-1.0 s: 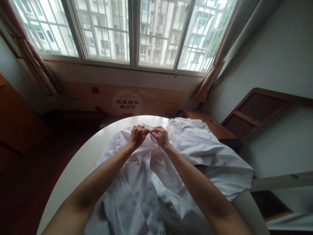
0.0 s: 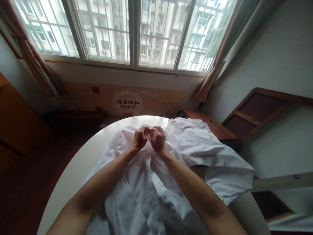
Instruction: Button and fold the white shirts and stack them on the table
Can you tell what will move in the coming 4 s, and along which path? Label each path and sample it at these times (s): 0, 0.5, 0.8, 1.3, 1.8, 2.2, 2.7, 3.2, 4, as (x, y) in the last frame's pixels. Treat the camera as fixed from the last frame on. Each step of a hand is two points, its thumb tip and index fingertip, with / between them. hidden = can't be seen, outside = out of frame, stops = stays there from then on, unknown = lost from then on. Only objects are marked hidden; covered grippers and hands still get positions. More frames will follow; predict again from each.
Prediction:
white button-up shirt: (151, 178) (151, 178) (151, 178) (149, 168) (148, 174) (153, 183) (151, 197) (151, 195) (151, 193)
left hand: (147, 131)/(150, 130) (148, 131)/(151, 130) (138, 128)/(134, 123) (132, 122)/(129, 123) (144, 148)/(145, 140) (148, 177)/(145, 168) (122, 193)/(110, 195) (154, 208)/(143, 195) (148, 213)/(145, 215)
right hand: (151, 131)/(149, 132) (150, 129)/(149, 133) (163, 126)/(165, 123) (168, 123)/(170, 122) (152, 155)/(152, 144) outside/(172, 212) (190, 196)/(196, 206) (158, 193)/(158, 175) (154, 187)/(157, 189)

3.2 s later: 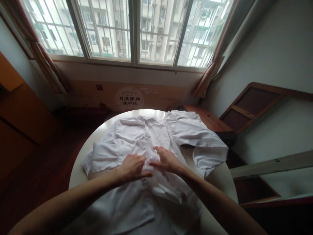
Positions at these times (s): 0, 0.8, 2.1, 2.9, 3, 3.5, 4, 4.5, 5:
white button-up shirt: (148, 163) (148, 162) (149, 161) (151, 158) (151, 157) stops
left hand: (150, 171)/(142, 164) (145, 175)/(143, 177) (145, 141)/(147, 141) (147, 129)/(147, 128) (147, 130)/(147, 129) (144, 127)/(146, 127) (141, 119)/(142, 115) (150, 126)/(150, 121) (148, 136)/(148, 129)
right hand: (153, 161)/(154, 151) (150, 158)/(152, 160) (151, 136)/(151, 136) (155, 132)/(154, 133) (153, 132)/(154, 132) (151, 126)/(151, 128) (150, 120)/(149, 119) (152, 117)/(152, 117) (156, 118)/(157, 115)

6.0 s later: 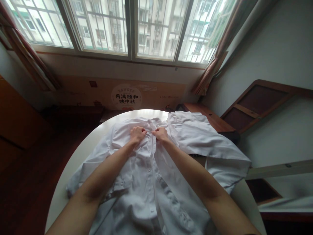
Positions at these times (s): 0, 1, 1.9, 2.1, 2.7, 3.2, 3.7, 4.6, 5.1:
white button-up shirt: (154, 167) (154, 166) (152, 167) (153, 166) (153, 165) (152, 168) (148, 172) (150, 184) (146, 187)
left hand: (146, 131)/(145, 132) (149, 130)/(148, 133) (149, 130)/(148, 133) (149, 130)/(148, 133) (148, 130)/(148, 127) (148, 172)/(150, 156) (137, 167)/(139, 161) outside outside
right hand: (152, 132)/(153, 134) (150, 131)/(150, 128) (149, 131)/(149, 132) (149, 132)/(147, 133) (150, 131)/(152, 129) (155, 157)/(155, 145) (157, 148)/(159, 139) (216, 186)/(211, 178) outside

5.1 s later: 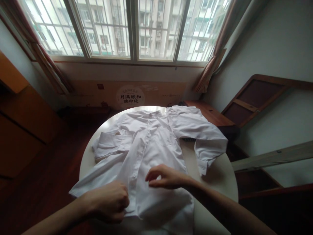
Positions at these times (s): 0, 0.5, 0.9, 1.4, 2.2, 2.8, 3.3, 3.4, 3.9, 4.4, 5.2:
white button-up shirt: (146, 154) (147, 153) (148, 150) (154, 152) (156, 155) (155, 153) stops
left hand: (120, 213)/(113, 214) (132, 220)/(148, 191) (148, 215)/(158, 187) (143, 156)/(143, 141) (154, 137)/(153, 137) (154, 136)/(153, 137) (154, 135)/(153, 138) (153, 135)/(153, 138) (153, 135)/(153, 138) (153, 133)/(154, 137) (153, 132)/(155, 135)
right hand: (151, 191)/(146, 184) (187, 127)/(189, 124) (195, 106)/(194, 107) (150, 137)/(153, 133) (158, 138)/(157, 138) (156, 137)/(156, 137) (155, 136)/(154, 136) (155, 136)/(153, 136) (154, 134)/(153, 135) (154, 135)/(154, 137) (155, 132)/(154, 133)

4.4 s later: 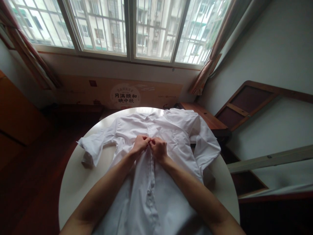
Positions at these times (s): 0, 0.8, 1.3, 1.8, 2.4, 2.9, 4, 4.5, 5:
white button-up shirt: (152, 160) (152, 159) (153, 159) (153, 159) (151, 159) (149, 141) (148, 147) (147, 145) (146, 144)
left hand: (150, 139)/(151, 143) (150, 137)/(151, 140) (151, 137)/(153, 139) (151, 139)/(152, 140) (117, 136)/(112, 135) (114, 115)/(115, 114) (130, 228)/(125, 225) (147, 149)/(145, 149) (144, 146)/(142, 150)
right hand: (150, 140)/(150, 143) (152, 138)/(150, 139) (154, 136)/(153, 137) (152, 138)/(153, 139) (187, 133)/(188, 130) (187, 114)/(185, 113) (151, 144)/(151, 146) (149, 148)/(148, 147) (146, 148)/(144, 148)

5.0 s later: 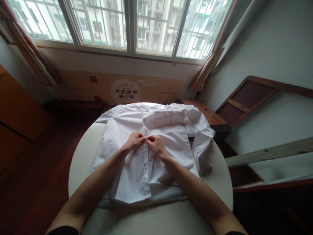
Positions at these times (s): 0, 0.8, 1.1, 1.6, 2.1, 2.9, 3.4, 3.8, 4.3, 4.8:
left hand: (145, 138)/(144, 142) (145, 137)/(145, 142) (146, 137)/(145, 142) (144, 137)/(145, 140) (146, 137)/(146, 140) (130, 177)/(134, 179) (139, 182)/(134, 184) (138, 172)/(140, 170) (144, 165)/(144, 165) (144, 156)/(143, 159)
right hand: (148, 141)/(146, 140) (148, 141)/(144, 141) (146, 139)/(145, 139) (146, 139)/(145, 141) (146, 138)/(146, 139) (184, 178)/(179, 181) (163, 166)/(159, 167) (141, 168)/(145, 164) (149, 161)/(150, 162) (153, 154)/(152, 155)

